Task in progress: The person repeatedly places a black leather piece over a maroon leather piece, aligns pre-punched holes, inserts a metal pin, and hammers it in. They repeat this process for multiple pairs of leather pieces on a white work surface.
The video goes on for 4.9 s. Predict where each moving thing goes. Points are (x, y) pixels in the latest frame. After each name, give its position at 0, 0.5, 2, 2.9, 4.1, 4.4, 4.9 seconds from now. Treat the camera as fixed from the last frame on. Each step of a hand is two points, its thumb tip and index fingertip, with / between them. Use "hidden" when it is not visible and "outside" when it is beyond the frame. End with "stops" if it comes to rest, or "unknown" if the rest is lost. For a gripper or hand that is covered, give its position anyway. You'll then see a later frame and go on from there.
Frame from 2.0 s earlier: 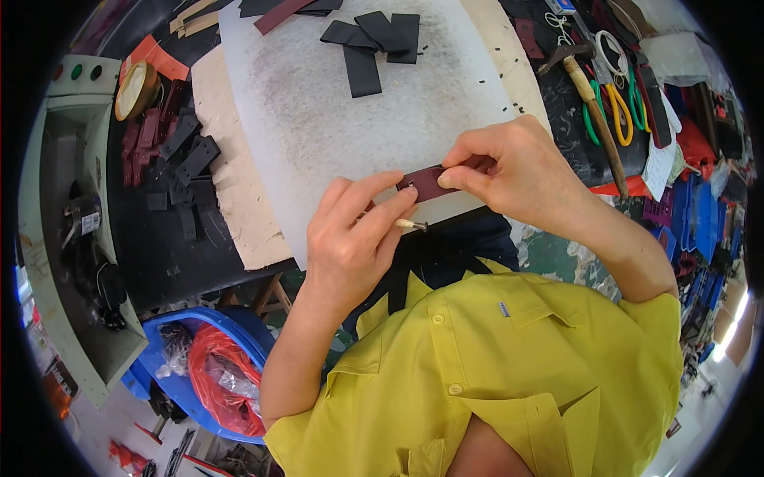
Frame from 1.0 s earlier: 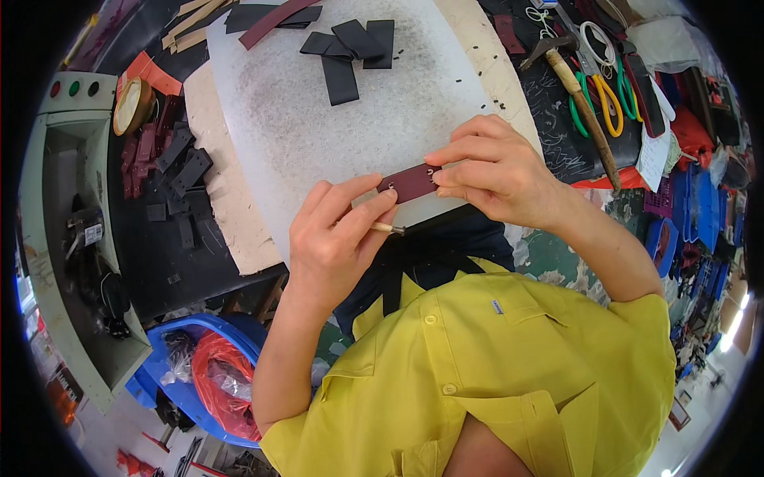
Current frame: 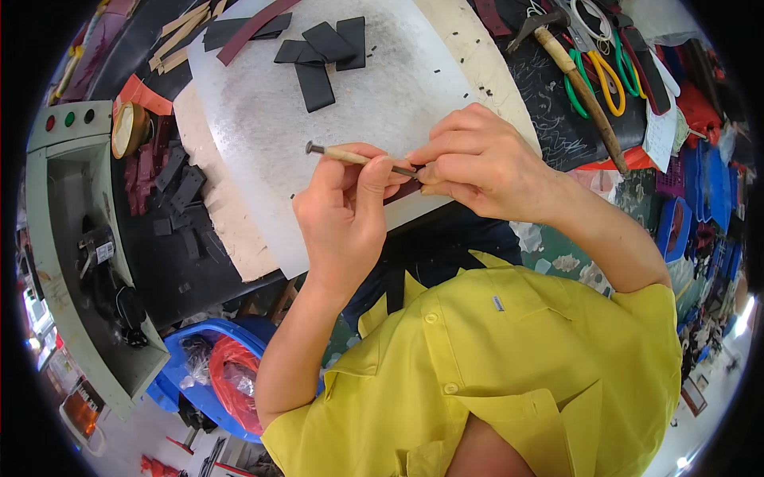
maroon leather piece with holes: (403, 186) (407, 184) hidden (389, 190) stops
metal hole punch: (361, 160) (367, 170) (410, 157) (397, 151) (313, 193) (324, 194) (333, 189)
hammer with wooden handle: (574, 79) (574, 79) (543, 143) (534, 149) (527, 169) stops
left hand: (384, 159)/(381, 159) (395, 170)/(384, 174) (420, 165)/(404, 174) (414, 154)/(399, 164) (338, 186)/(330, 190) (349, 188)/(339, 196) (354, 187)/(346, 189)
right hand: (431, 188)/(432, 176) (431, 189)/(434, 174) (530, 152)/(557, 138) (527, 158)/(547, 141) (517, 164)/(525, 155) stops

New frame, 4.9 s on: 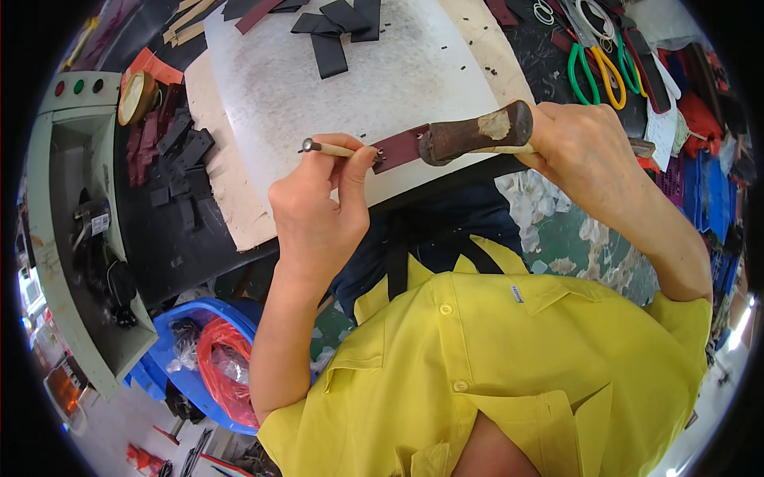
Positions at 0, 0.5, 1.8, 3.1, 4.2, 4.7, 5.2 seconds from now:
maroon leather piece with holes: (401, 149) (401, 149) (401, 149) (396, 146) (442, 50) stops
metal hole punch: (340, 151) (376, 136) (352, 138) (267, 146) (323, 47) (375, 215) (362, 217)
hammer with wooden handle: (535, 141) hidden (501, 144) (572, 65) stops
black leather piece: hidden hidden hidden (400, 160) (210, 140) stops
black leather piece: (368, 18) (368, 18) (368, 18) (368, 18) (385, 19) (400, 143) (402, 154)
black leather piece: (344, 16) (344, 16) (344, 16) (344, 16) (327, 5) hidden hidden
left hand: (361, 151)/(353, 153) (385, 151)/(372, 158) (369, 141)/(359, 147) (309, 145)/(319, 135) (331, 30)/(324, 20) (366, 167)/(371, 148) (389, 182)/(348, 147)
right hand: (523, 139)/(529, 129) (596, 43)/(597, 40) (496, 145)/(503, 132) (422, 145)/(423, 132) (409, 16)/outside (459, 174)/(447, 163) (420, 141)/(422, 139)

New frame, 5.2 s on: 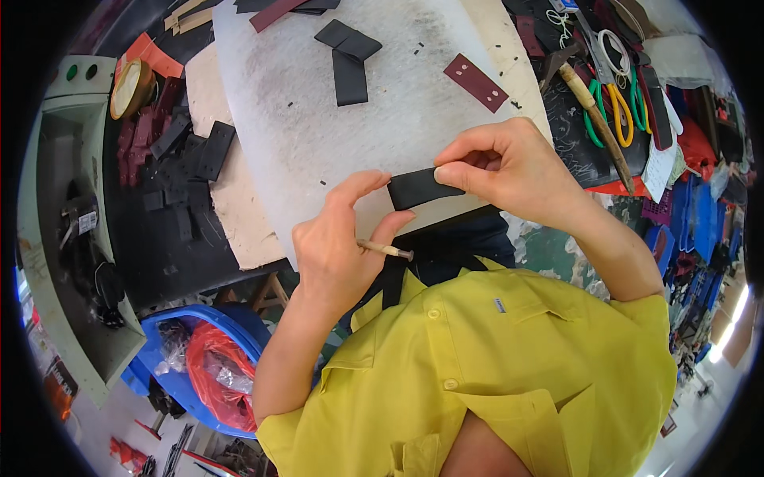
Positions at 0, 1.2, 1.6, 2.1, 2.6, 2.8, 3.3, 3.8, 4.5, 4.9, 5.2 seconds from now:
maroon leather piece with holes: (475, 82) (475, 82) (484, 81) (427, 185) (423, 186) (425, 185) (422, 187) (418, 188) (429, 188) (433, 188) (445, 175)
metal hole punch: (380, 248) (383, 255) (384, 254) (385, 253) (387, 254) (386, 250) (381, 249) (239, 199) (385, 157) (393, 166) (402, 173)
left hand: (406, 211)/(372, 176) (392, 213)/(392, 203) (394, 211)/(394, 201) (398, 211)/(402, 193) (398, 213)/(402, 198) (394, 209)/(401, 197) (394, 210)/(398, 198) (253, 176)/(273, 159) (408, 157)/(405, 159) (419, 167)/(410, 171) (431, 171)/(416, 178)
right hand: (444, 175)/(444, 170) (456, 191)/(461, 175) (498, 98)/(503, 82) (443, 178)/(445, 173) (441, 179)/(447, 173) (455, 150)/(466, 134) (461, 195)/(462, 184) (463, 192)/(462, 184) (459, 194)/(462, 184) (456, 195)/(463, 182) (494, 154)/(495, 136)

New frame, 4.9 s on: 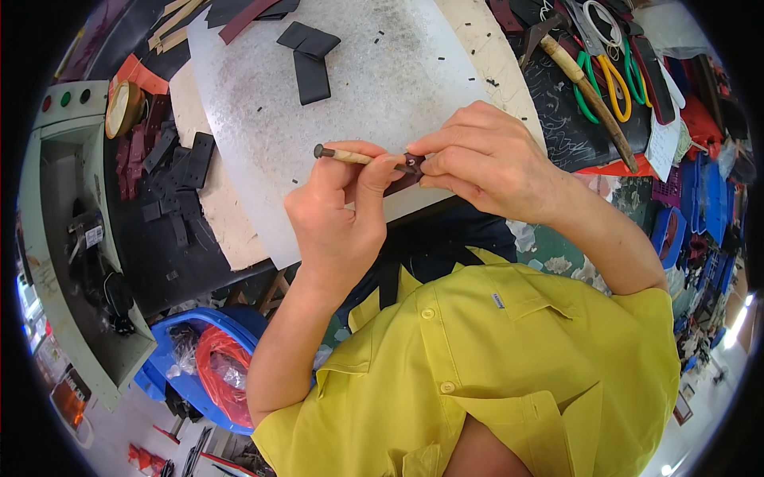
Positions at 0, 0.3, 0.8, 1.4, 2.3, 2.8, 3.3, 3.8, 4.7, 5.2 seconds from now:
maroon leather piece with holes: (402, 178) (388, 191) stops
metal hole punch: (361, 159) (370, 165) (405, 163) (418, 148) (374, 144) (425, 131) (398, 145) (321, 181) (369, 168) (374, 166)
hammer with wooden handle: (579, 79) (579, 79) (614, 68) (584, 143) (535, 167) hidden (522, 173) (536, 177) hidden (508, 164)
left hand: (387, 157)/(378, 163) (401, 160)/(384, 169) (423, 165)/(399, 179) (419, 157)/(405, 167) (396, 149)/(385, 150) (426, 143)/(408, 154) (400, 151)/(397, 149) (343, 174)/(337, 180) (373, 175)/(360, 189) (379, 174)/(364, 188)
right hand: (433, 183)/(438, 169) (470, 137)/(468, 117) (577, 65)/(596, 66) (563, 147)/(594, 140) (521, 181)/(544, 166) (689, 151)/(698, 155) (516, 172)/(532, 159) (519, 176)/(531, 162) (607, 106)/(638, 141) (504, 161)/(519, 148)

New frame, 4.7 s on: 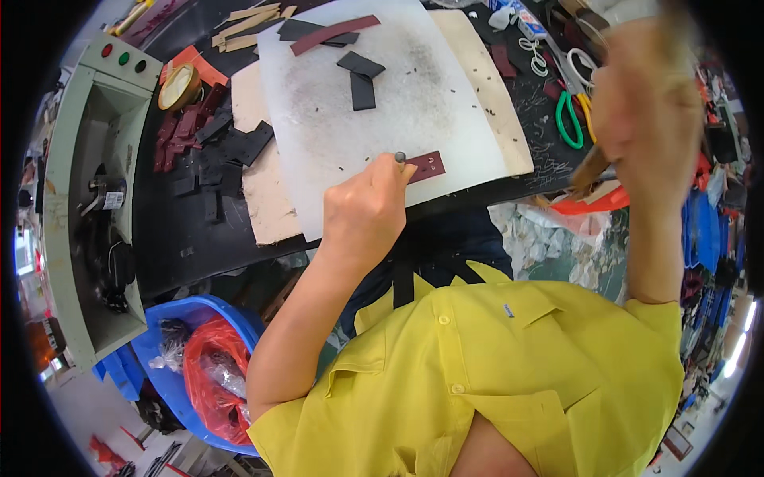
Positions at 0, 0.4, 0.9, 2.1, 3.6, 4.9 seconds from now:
metal hole punch: (400, 161) (404, 159) (365, 152) (412, 163) (308, 122) (384, 218)
hammer with wooden handle: (645, 78) (503, 158) (500, 171) (589, 106) (558, 104) (558, 104)
black leather piece: (361, 64) (361, 64) (361, 64) (361, 64) (399, 82) (424, 170)
black leather piece: (363, 92) (363, 92) (363, 92) (363, 92) (324, 81) hidden
left hand: (402, 168)/(391, 175) (406, 167)/(395, 175) (381, 150)/(375, 155) (410, 166)/(400, 169) (324, 108)/(309, 96) (408, 193)/(384, 139)
right hand: (550, 87)/(576, 109) (501, 165)/(512, 151) (497, 174)/(504, 163) (575, 100)/(583, 92) (426, 101)/(414, 92) (438, 165)/(440, 163)

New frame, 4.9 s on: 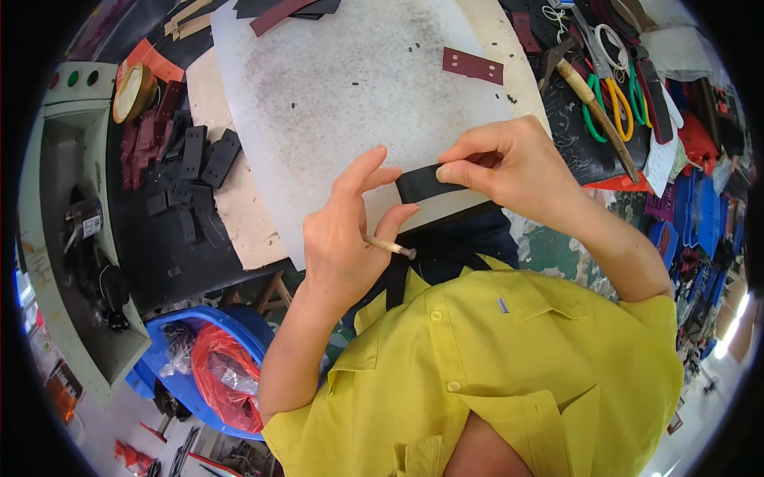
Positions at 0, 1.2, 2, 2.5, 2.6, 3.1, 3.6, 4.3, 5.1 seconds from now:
maroon leather piece with holes: (473, 66) (473, 66) (472, 65) (432, 178) (431, 179) (425, 182) (428, 181) (423, 181) (434, 185)
metal hole punch: (384, 244) (389, 255) (392, 252) (392, 248) (398, 247) (395, 252) (389, 249) (260, 186) (400, 159)
left hand: (410, 205)/(378, 149) (400, 206)/(408, 192) (403, 205)/(404, 195) (405, 204)/(407, 187) (405, 207)/(410, 189) (404, 207)/(408, 193) (399, 204)/(405, 192) (275, 170)/(297, 168) (422, 159)/(419, 160)
right hand: (447, 173)/(448, 166) (462, 191)/(465, 180) (494, 66)/(494, 56) (452, 169)/(455, 164) (450, 170)/(454, 164) (445, 177)/(455, 167) (466, 192)/(465, 174) stops

